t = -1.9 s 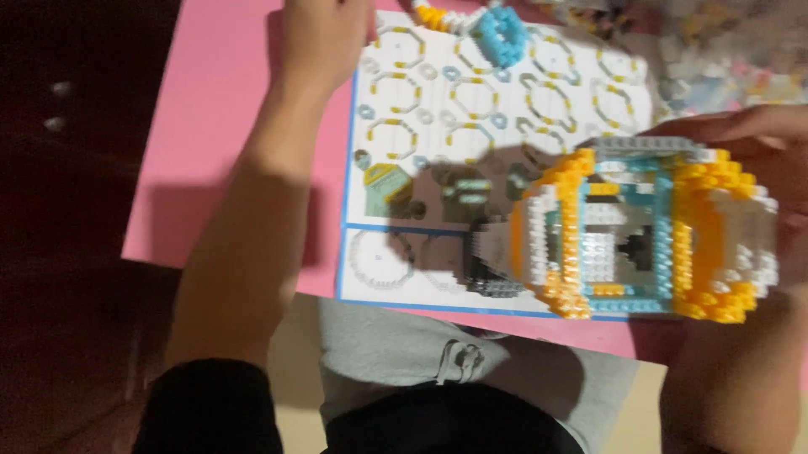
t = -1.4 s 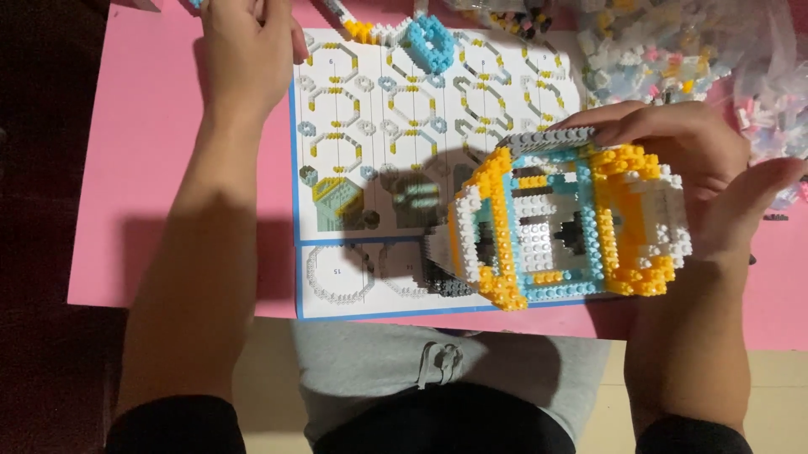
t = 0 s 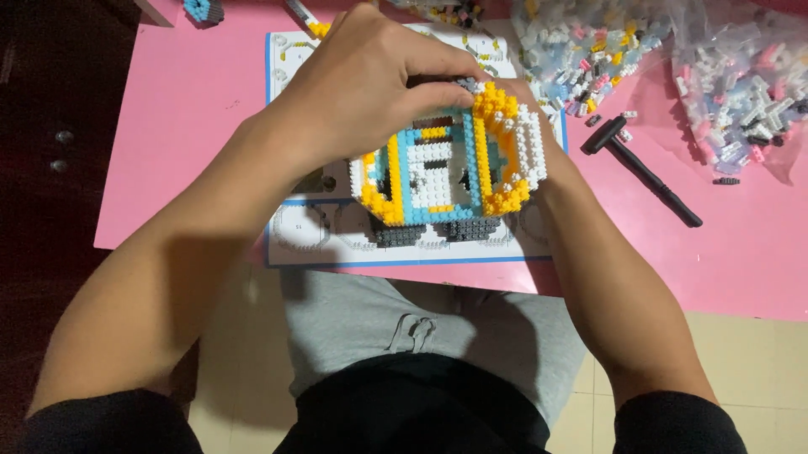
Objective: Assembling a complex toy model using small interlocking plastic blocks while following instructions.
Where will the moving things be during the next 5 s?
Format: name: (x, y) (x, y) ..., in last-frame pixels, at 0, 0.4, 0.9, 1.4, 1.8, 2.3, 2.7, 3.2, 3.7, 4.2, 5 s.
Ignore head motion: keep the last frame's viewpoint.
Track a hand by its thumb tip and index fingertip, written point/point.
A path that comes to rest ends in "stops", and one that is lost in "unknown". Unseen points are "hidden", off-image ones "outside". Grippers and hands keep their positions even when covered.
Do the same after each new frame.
large yellow, blue and white block model: (442, 164) (443, 164) (459, 149) (456, 150) (451, 154) (444, 154) (433, 131) stops
curved yellow and white block strip: (533, 141) (533, 141) (553, 104) (553, 104) (549, 105) (538, 111) (535, 127) (611, 153) (597, 210) (605, 216) (738, 374)
straight grey block strip: (457, 83) (462, 83) (453, 58) (449, 53) (444, 55) (444, 56) (455, 52) (495, 49) (496, 63) (497, 60) (657, 275)
tiny white block: hidden hidden hidden (473, 56) (470, 55) (493, 58) (518, 62) (562, 69) (574, 89) (588, 88) (755, 348)
left hand: (461, 94)/(474, 71) (464, 91)/(484, 75) (458, 69)/(465, 50) (457, 67)/(461, 51) (455, 69)/(461, 47) (427, 65)/(415, 63) (444, 63)/(439, 43) (544, 91)/(537, 78) (564, 122)/(565, 108) (583, 116)/(569, 106) (757, 390)/(760, 382)
right hand: (482, 85)/(461, 79) (469, 91)/(455, 89) (557, 59)/(535, 50) (543, 62)/(527, 57) (541, 61)/(519, 53) (532, 67)/(516, 60) (538, 64)/(517, 64) (605, 81)/(586, 66) (575, 95)/(584, 96) (578, 101)/(595, 99) (721, 338)/(732, 323)

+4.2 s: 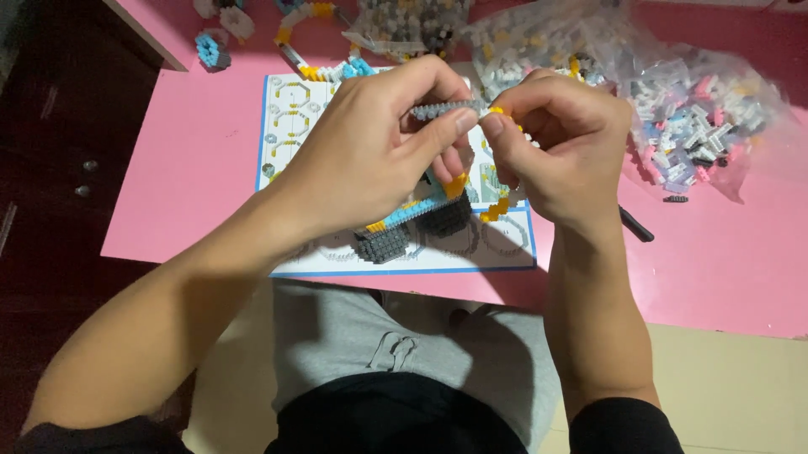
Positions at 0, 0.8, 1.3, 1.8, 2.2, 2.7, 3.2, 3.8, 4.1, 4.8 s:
curved yellow and white block strip: (510, 197) (651, 336) (603, 269) (598, 260) (598, 258) (594, 238) (583, 239) (587, 251) stops
straight grey block strip: (444, 110) (621, 292) (552, 206) (544, 201) (543, 199) (536, 185) hidden hidden hidden hidden
tiny white block: (484, 111) (654, 306) (582, 212) (575, 207) (569, 203) (585, 199) hidden hidden hidden hidden
left hand: (471, 122)/(465, 118) (632, 316)/(630, 307) (574, 216)/(572, 218) (565, 208)/(563, 209) (565, 205)/(563, 206) (555, 187)/(556, 185) (569, 195)/(579, 189) (574, 205)/(571, 210) (579, 210)/(573, 217) (582, 208)/(579, 212)
right hand: (487, 125)/(499, 123) (633, 305)/(642, 294) (583, 214)/(582, 218) (575, 206)/(574, 212) (576, 206)/(576, 211) (589, 201)/(579, 201) (584, 207)/(577, 200) (593, 214)/(586, 212) (598, 215)/(590, 214) (601, 211)/(596, 211)

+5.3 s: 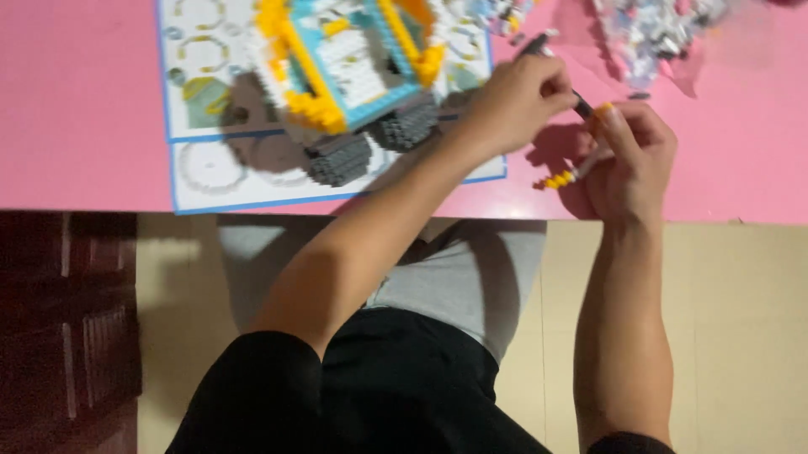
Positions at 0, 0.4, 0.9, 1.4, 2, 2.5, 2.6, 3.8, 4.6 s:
curved yellow and white block strip: (591, 159) (595, 153) (583, 167) (581, 173) (580, 175) (586, 178) (584, 177) (573, 164) (573, 167)
left hand: (569, 101)/(561, 105) (544, 88)/(541, 95) (555, 121)/(567, 107) (558, 129)/(570, 111) (549, 135)/(558, 121) (544, 134)/(555, 121) (543, 131)/(559, 113) (527, 119)/(550, 91) (536, 123)/(554, 97)
right hand: (608, 115)/(606, 117) (608, 112)/(602, 112) (579, 125)/(573, 125) (575, 130)/(570, 133) (587, 137)/(583, 135) (596, 141)/(592, 135) (595, 140)/(590, 137) (584, 126)/(577, 124) (580, 130)/(573, 126)

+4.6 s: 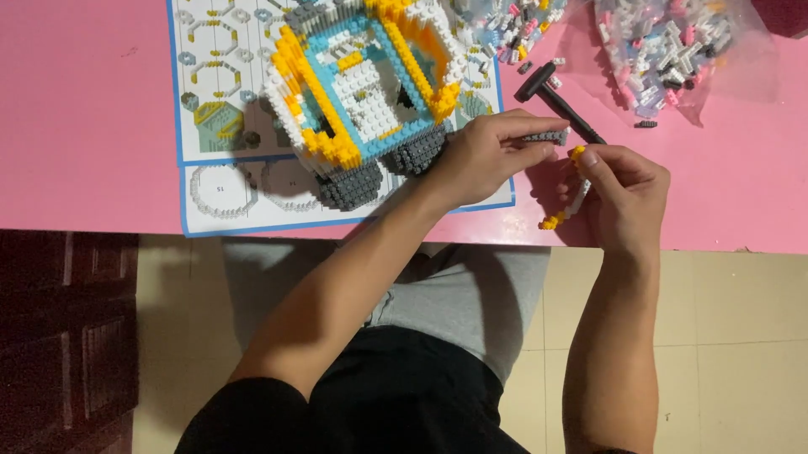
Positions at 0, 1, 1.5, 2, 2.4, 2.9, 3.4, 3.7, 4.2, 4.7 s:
curved yellow and white block strip: (581, 194) (585, 195) (574, 195) (570, 195) (570, 196) (571, 196) (569, 198) (570, 197) (572, 191) (550, 129)
left hand: (547, 152)/(566, 127) (560, 146)/(573, 130) (552, 142)/(567, 126) (549, 144)/(561, 128) (548, 144)/(557, 127) (548, 145)/(558, 132) (548, 149)/(560, 131) (547, 150)/(561, 132) (554, 146)/(567, 127) (457, 55)/(472, 5)
right hand: (589, 159)/(583, 154) (582, 148)/(564, 158) (584, 152)/(577, 153) (572, 150)/(565, 153) (568, 151)/(564, 153) (567, 153)/(564, 157) (566, 155)/(564, 155) (568, 154)/(564, 154) (575, 151)/(569, 149) (541, 62)/(516, 42)

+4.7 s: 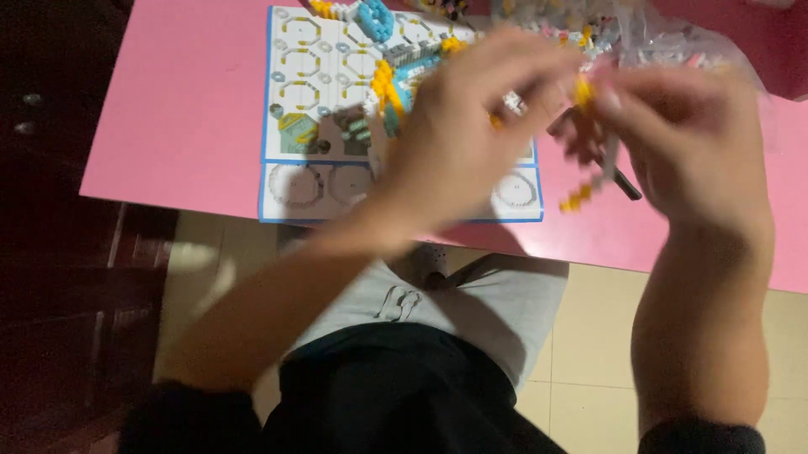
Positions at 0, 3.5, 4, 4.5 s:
curved yellow and white block strip: (609, 158) hidden hidden (506, 80)
straight grey block strip: hidden (391, 37) (395, 35) (423, 26)
left hand: (566, 91)/(582, 58) (390, 51)/(392, 44) (391, 50)/(395, 42) (402, 46)/(407, 21)

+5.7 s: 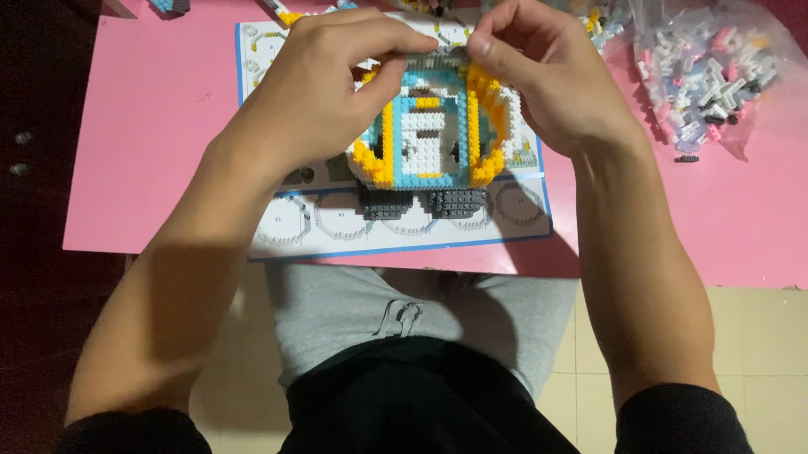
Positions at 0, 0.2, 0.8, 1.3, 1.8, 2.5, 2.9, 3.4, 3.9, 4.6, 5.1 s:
large yellow, blue and white block model: (429, 129) (429, 129) (442, 120) (444, 139) (451, 136) (433, 142) (467, 115) (490, 113) (482, 116) stops
curved yellow and white block strip: (510, 116) (510, 116) (527, 125) (522, 136) (536, 136) (524, 162) (544, 145) (571, 148) (544, 159) (536, 167) (551, 165)
straight grey block strip: (439, 53) (432, 43) (439, 50) hidden hidden (460, 67) hidden hidden hidden hidden (540, 69)
left hand: (393, 62)/(427, 40) (379, 39)/outside (352, 77)/(402, 70) (354, 94)/(404, 98) (360, 85)/(406, 99) (404, 65)/(416, 64) (497, 213)/(524, 153) (508, 181)/(545, 151) (478, 190)/(506, 146) (478, 187)/(509, 168) (476, 187)/(493, 162)
right hand: (479, 47)/(476, 45) (534, 28)/(495, 73) (534, 62)/(540, 101) (526, 74)/(505, 63) (518, 49)/(497, 59) (450, 221)/(510, 120) (435, 201)/(542, 136) (443, 187)/(543, 135) (429, 191)/(539, 137) (456, 181)/(554, 137) (473, 189)/(580, 140)

